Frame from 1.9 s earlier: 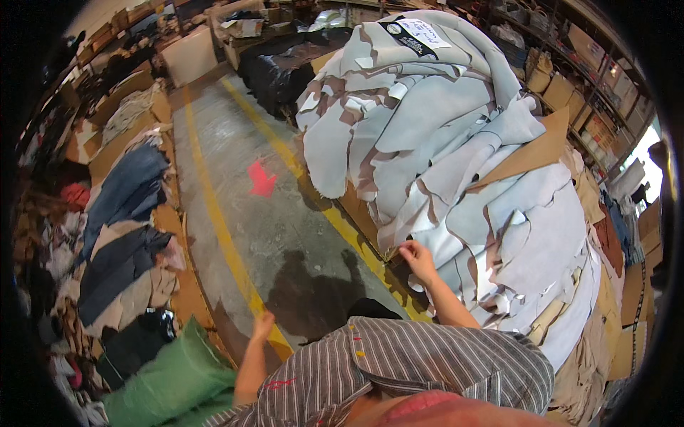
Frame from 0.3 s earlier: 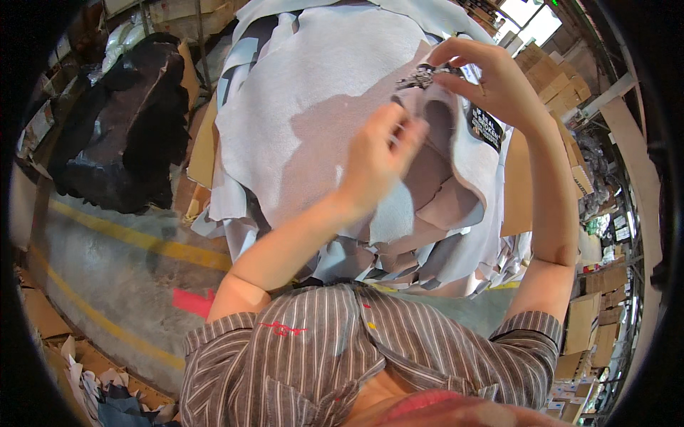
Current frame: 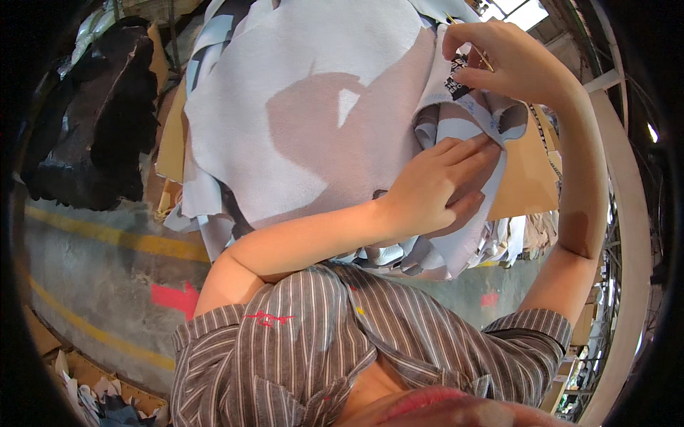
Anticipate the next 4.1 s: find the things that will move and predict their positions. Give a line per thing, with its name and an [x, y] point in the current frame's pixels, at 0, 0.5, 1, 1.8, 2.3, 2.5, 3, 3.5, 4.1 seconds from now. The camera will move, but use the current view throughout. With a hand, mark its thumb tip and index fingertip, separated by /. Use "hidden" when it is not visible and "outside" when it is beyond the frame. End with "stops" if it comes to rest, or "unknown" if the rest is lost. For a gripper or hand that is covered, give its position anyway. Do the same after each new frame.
black printed seal tape: [460, 79] [458, 76] [440, 77] [455, 74] [492, 62] [560, 63] [522, 70] [503, 86] [444, 50]
thin gold blade: [476, 50] [471, 50] [454, 66] [499, 104] [550, 83] [553, 90] [560, 107] hidden hidden
pale grey leather hide: [481, 133] [477, 134] [476, 147] [484, 142] [497, 123] [527, 126] [498, 120] [469, 116] [421, 100]
pale grey leather hide with blue stamp: [444, 176] [439, 165] [427, 164] [431, 160] [436, 145] [435, 142] [423, 143] [411, 141] [345, 146]
left hand: [477, 200]/[494, 151] [482, 148]/[468, 128] [440, 104]/[436, 117] [442, 111]/[435, 121] [421, 114]/[416, 112] [416, 117]/[415, 119] [408, 111]/[405, 110] [395, 97]/[395, 98] [448, 84]/[435, 59]
right hand: [467, 82]/[462, 60] [471, 88]/[461, 62] [459, 91]/[455, 70] [476, 90]/[480, 81] [513, 60]/[507, 59] [569, 71]/[565, 70] [532, 80]/[526, 74] [503, 100]/[504, 96] [446, 59]/[439, 53]

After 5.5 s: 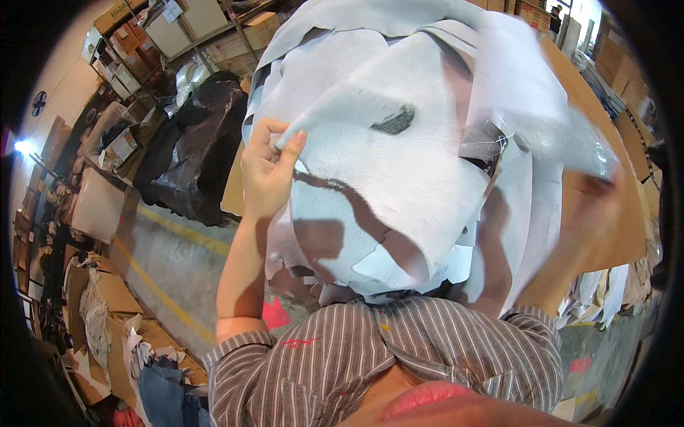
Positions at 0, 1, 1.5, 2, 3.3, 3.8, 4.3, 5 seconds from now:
black printed seal tape: [556, 139] [548, 160] [529, 197] [487, 133] [550, 185] [574, 277] [531, 381] [356, 260]
white handwritten paper label: [518, 69] [527, 103] [515, 122] [483, 72] [441, 74] [425, 76] [437, 61] [458, 84]
thin gold blade: hidden hidden [573, 185] [560, 183] hidden hidden hidden [362, 319]
pale grey leather hide: [390, 144] [405, 169] stops
left hand: [306, 130]/[296, 126] [531, 99]/[495, 54] [553, 108]/[507, 48] [440, 52]/[422, 54] [397, 75]/[386, 69] [383, 76]/[369, 71] [404, 39]/[386, 27] [310, 242]/[375, 223]
right hand: [610, 161]/[597, 148] [622, 211]/[610, 186] [552, 238]/[546, 192] [542, 155]/[529, 162] [608, 266]/[605, 258] [586, 323]/[585, 317] [544, 395]/[542, 391] [365, 346]/[366, 332]

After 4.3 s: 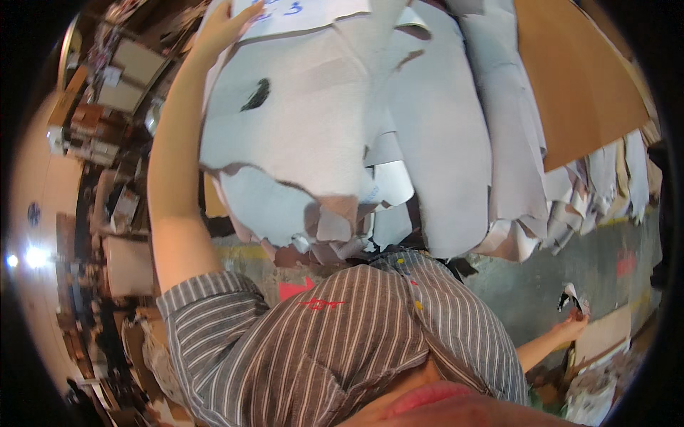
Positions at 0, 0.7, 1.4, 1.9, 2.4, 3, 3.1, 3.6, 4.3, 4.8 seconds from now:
black printed seal tape: [571, 300] [259, 220] [254, 226] [255, 229] [264, 231] [266, 180] [265, 183] [269, 186] [265, 190] [263, 191]
white handwritten paper label: [302, 9] [250, 35] stops
thin gold blade: hidden [290, 273] [318, 68] [303, 70] [288, 37] [297, 71] [297, 73] [271, 69] [291, 49] [299, 73]
left hand: [260, 11]/[250, 9] [213, 219]/[274, 181] [238, 218]/[249, 223] [242, 212]/[252, 212] [249, 195]/[266, 165] [261, 127]/[283, 168] [261, 127]/[283, 161] [266, 137]/[289, 156] [264, 143]/[288, 160] [263, 145]/[283, 161]
right hand: [588, 315]/[586, 310] [303, 298]/[293, 284] [310, 80]/[297, 74] [310, 79]/[302, 76] [286, 63]/[277, 58] [290, 99]/[278, 88] [291, 96]/[278, 87] [295, 90]/[280, 86] [292, 83]/[283, 75] [292, 69]/[279, 61]

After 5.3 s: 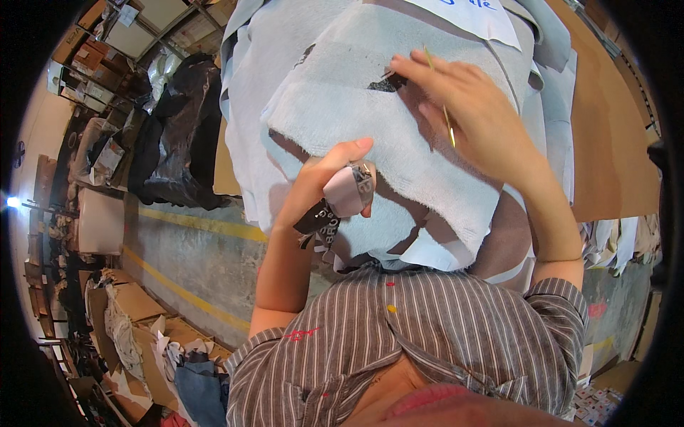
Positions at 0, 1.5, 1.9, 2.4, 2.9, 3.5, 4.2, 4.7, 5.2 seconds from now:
black printed seal tape: [341, 197] [346, 196] [332, 202] [325, 199] [328, 198] [328, 195] [329, 195] [332, 190] [331, 185]
thin gold blade: [440, 101] [463, 161] [439, 138] [457, 139] [451, 82] [442, 73] [433, 64] [413, 61] [394, 58]
left hand: [362, 141]/[369, 172] [365, 141]/[373, 177] [343, 141]/[348, 180] [333, 139]/[347, 177] [336, 141]/[347, 179] [330, 137]/[346, 171] [328, 136]/[342, 165] [330, 133]/[344, 161] [330, 132]/[345, 160]
right hand: [430, 103]/[406, 66] [411, 157]/[413, 107] [411, 149]/[410, 87] [407, 137]/[408, 74] [413, 105]/[399, 51] [366, 84]/outside [407, 97]/[387, 16] [375, 82]/[358, 20] [383, 79]/[368, 11]

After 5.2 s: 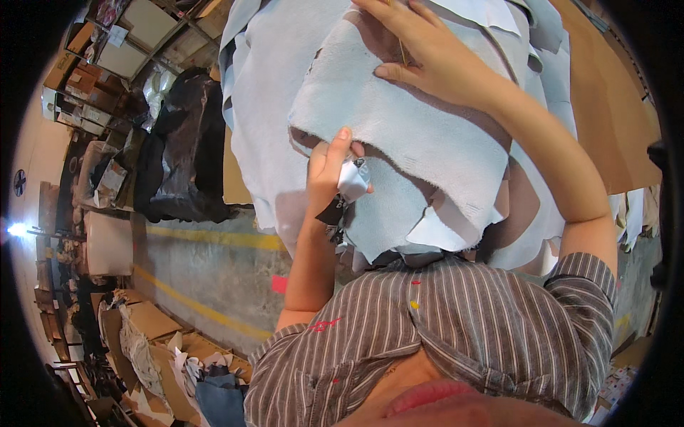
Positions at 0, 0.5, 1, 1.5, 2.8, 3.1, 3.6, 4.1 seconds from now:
thin gold blade: [403, 51] [410, 49] [417, 47] [425, 44] [446, 43] [425, 117] [436, 68] hidden
pale grey leather hide: [404, 112] [405, 114] [404, 111] [395, 103] [396, 91] stops
right hand: [392, 73]/[373, 6] [390, 69]/outside [417, 84]/[402, 19] [406, 110]/[406, 41] [405, 129]/[420, 60] [417, 186]/[413, 121] [413, 131]/[421, 65] [391, 122]/[413, 47]

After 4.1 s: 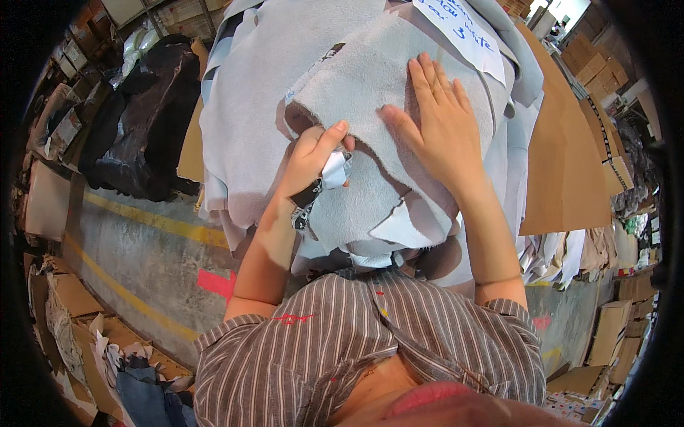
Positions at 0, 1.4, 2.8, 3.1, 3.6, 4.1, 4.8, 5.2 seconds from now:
black printed seal tape: [330, 174] [360, 188] [292, 197] [300, 194] [277, 164] [253, 130] [301, 113] [298, 132]
white handwritten paper label: [462, 28] [462, 28] [462, 28] [462, 28] [477, 36] [467, 26] stops
thin gold blade: hidden [423, 84] [366, 144] [426, 115] [563, 142] [498, 83] [378, 26] [352, 47]
pale grey leather hide: [390, 98] [398, 101] [398, 101] [399, 101] [444, 107] [429, 90] [413, 88] [413, 88]
pale grey leather hide with blue stamp: [361, 205] [361, 205] [361, 205] [361, 205] [361, 205] [361, 205] [340, 151] [337, 159]
left hand: [340, 121]/[349, 150] [328, 164]/[346, 150] [287, 135]/[314, 134] [307, 100]/[326, 129] [471, 165]/[447, 179] [306, 107]/[308, 104] [322, 97]/[322, 80] [320, 108]/[320, 88]
right hand: [378, 125]/[416, 68] [394, 163]/[407, 150] [377, 207]/[367, 144] [394, 161]/[410, 112] [540, 149]/[544, 123] [405, 106]/[390, 72] [373, 91]/[354, 35] [338, 108]/[344, 55]

